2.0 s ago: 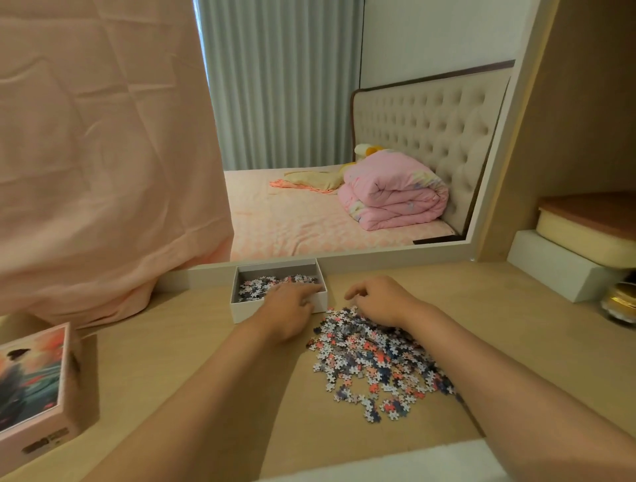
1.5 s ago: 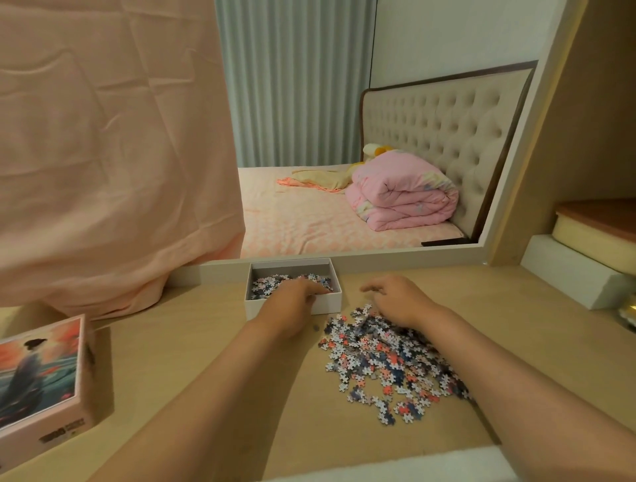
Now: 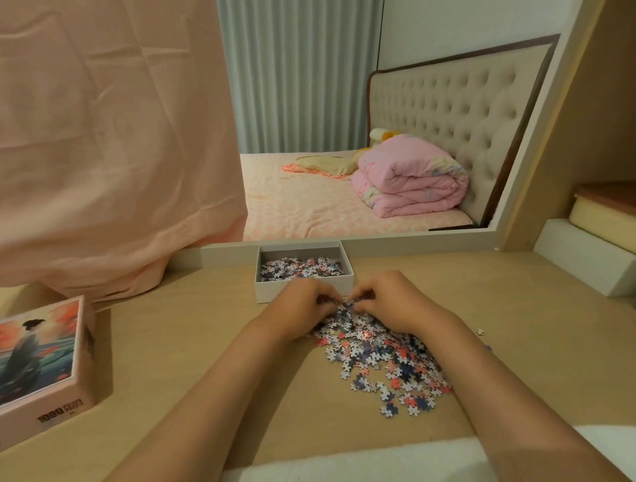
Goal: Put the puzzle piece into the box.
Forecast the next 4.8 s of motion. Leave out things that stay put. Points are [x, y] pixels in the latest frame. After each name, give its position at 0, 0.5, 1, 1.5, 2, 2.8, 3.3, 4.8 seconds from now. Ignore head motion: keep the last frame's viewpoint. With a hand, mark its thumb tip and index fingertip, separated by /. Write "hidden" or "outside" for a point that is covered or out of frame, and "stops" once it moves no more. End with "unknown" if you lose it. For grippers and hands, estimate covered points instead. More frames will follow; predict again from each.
loose jigsaw puzzle pieces: [348, 318] [306, 264] [382, 352] [371, 335] [345, 320] [299, 267] [376, 358] [353, 319]
left hand: [335, 305]/[343, 300] [291, 261]/[296, 256] [328, 280]/[334, 278] [357, 336]/[359, 311] [342, 315]/[353, 309] [290, 267]/[296, 261] [305, 257]/[307, 249] [342, 319]/[348, 312]
right hand: [353, 306]/[347, 300] [315, 253]/[308, 249] [343, 263]/[333, 262] [366, 346]/[360, 301] [342, 320]/[336, 314] [305, 256]/[303, 250] [333, 254]/[324, 250] [363, 312]/[353, 309]

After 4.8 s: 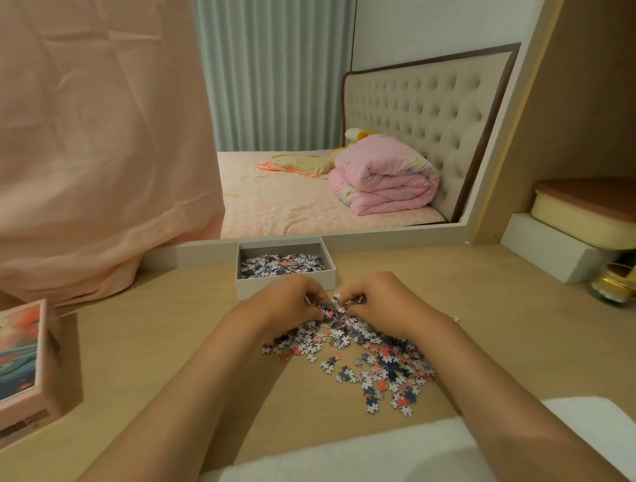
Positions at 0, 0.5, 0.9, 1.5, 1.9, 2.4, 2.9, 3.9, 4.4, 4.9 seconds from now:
loose jigsaw puzzle pieces: [336, 313] [286, 247] [287, 263] [374, 350] [374, 350] [381, 347] [391, 344] [359, 339] [344, 334] [324, 316]
left hand: [326, 313]/[332, 306] [273, 246]/[275, 237] [273, 262]/[277, 251] [330, 276]/[335, 278] [374, 304]/[367, 286] [396, 357]/[382, 301] [414, 401]/[404, 317] [374, 371]/[365, 308] [346, 349]/[335, 288] [317, 320]/[320, 301]
right hand: [346, 306]/[336, 302] [292, 238]/[286, 234] [298, 252]/[287, 250] [354, 303]/[330, 296] [397, 289]/[388, 276] [389, 319]/[383, 299] [463, 379]/[431, 333] [390, 365]/[388, 351] [361, 357]/[351, 299] [333, 323]/[321, 304]

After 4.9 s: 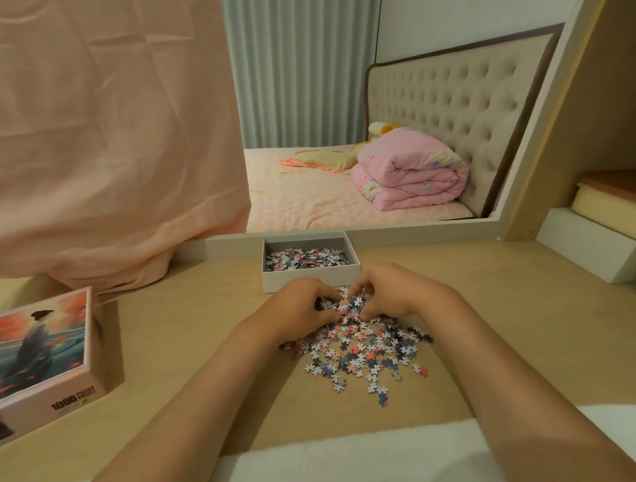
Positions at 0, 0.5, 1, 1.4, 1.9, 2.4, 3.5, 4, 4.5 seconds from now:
loose jigsaw puzzle pieces: [348, 310] [330, 257] [335, 334] [335, 334] [335, 334] [335, 334] [336, 321] [334, 312] [311, 248]
left hand: [341, 314]/[344, 295] [325, 257]/[328, 255] [296, 242]/[301, 238] [306, 269]/[306, 255] [309, 261]/[304, 246] [293, 254]/[298, 260] [324, 336]/[316, 285] [328, 313]/[332, 296] [307, 247]/[312, 243]
right hand: [358, 317]/[345, 298] [342, 270]/[340, 260] [317, 239]/[312, 225] [308, 258]/[306, 258] [308, 260]/[316, 275] [304, 256]/[308, 265] [341, 332]/[339, 287] [339, 312]/[332, 302] [318, 251]/[317, 250]

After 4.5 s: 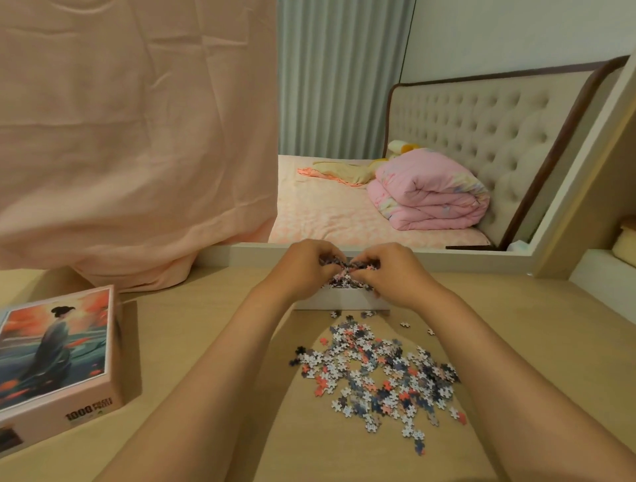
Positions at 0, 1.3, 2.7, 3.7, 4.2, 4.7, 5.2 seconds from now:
loose jigsaw puzzle pieces: [348, 268] [373, 364] [383, 365] [352, 276] [348, 375] [348, 375] [336, 366]
left hand: [340, 266]/[346, 263] [370, 346]/[365, 315] [388, 405]/[369, 323] [356, 285]/[354, 280] [330, 263]/[333, 254] [326, 277]/[331, 272] [329, 368]/[324, 337]
right hand: [351, 272]/[350, 270] [384, 331]/[363, 320] [414, 411]/[403, 327] [360, 294]/[362, 281] [348, 258]/[341, 257] [354, 270]/[342, 269] [350, 346]/[328, 329]

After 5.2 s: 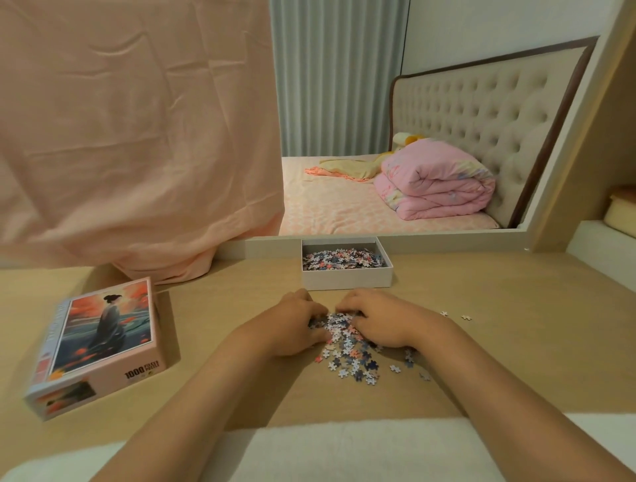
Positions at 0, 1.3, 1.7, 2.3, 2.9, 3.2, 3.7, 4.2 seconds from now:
loose jigsaw puzzle pieces: [342, 336] [344, 261] [338, 254] [364, 344] [378, 341] [405, 347] [400, 338] [369, 324]
left hand: [334, 334]/[330, 311] [344, 267]/[344, 266] [333, 241]/[337, 243] [336, 266]/[339, 251] [387, 348]/[374, 300] [429, 381]/[414, 310] [420, 351]/[407, 300] [382, 350]/[367, 298]
right hand: [352, 316]/[333, 304] [349, 269]/[347, 264] [346, 246]/[339, 243] [343, 254]/[338, 255] [400, 309]/[380, 310] [445, 302]/[433, 285] [419, 335]/[415, 301] [378, 329]/[385, 298]

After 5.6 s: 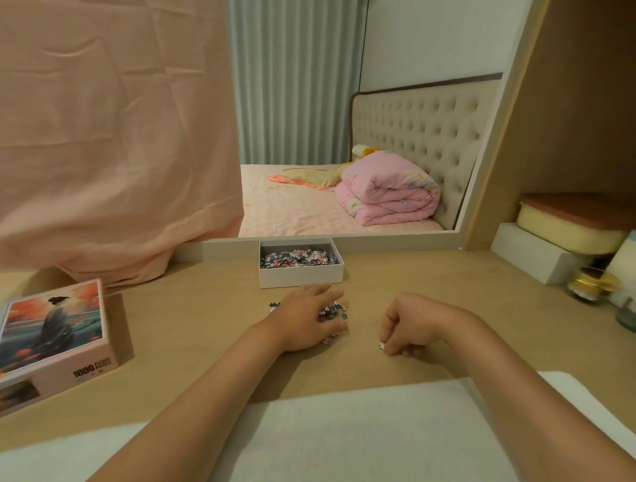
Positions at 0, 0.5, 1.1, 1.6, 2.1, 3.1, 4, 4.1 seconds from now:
loose jigsaw puzzle pieces: [328, 313] [301, 318] [306, 310] [304, 304] [300, 253] [307, 315] [299, 313] [295, 316]
left hand: [345, 320]/[343, 286] [294, 339]/[282, 294] [308, 325]/[302, 287] [299, 302]/[301, 293] [301, 254]/[299, 247] [294, 265]/[294, 244] [291, 335]/[289, 288] [276, 350]/[271, 305]
right hand: [393, 355]/[388, 346] [322, 313]/[323, 307] [311, 332]/[309, 289] [304, 305]/[305, 293] [298, 257]/[302, 252] [305, 252]/[298, 240] [316, 321]/[314, 290] [315, 330]/[323, 299]

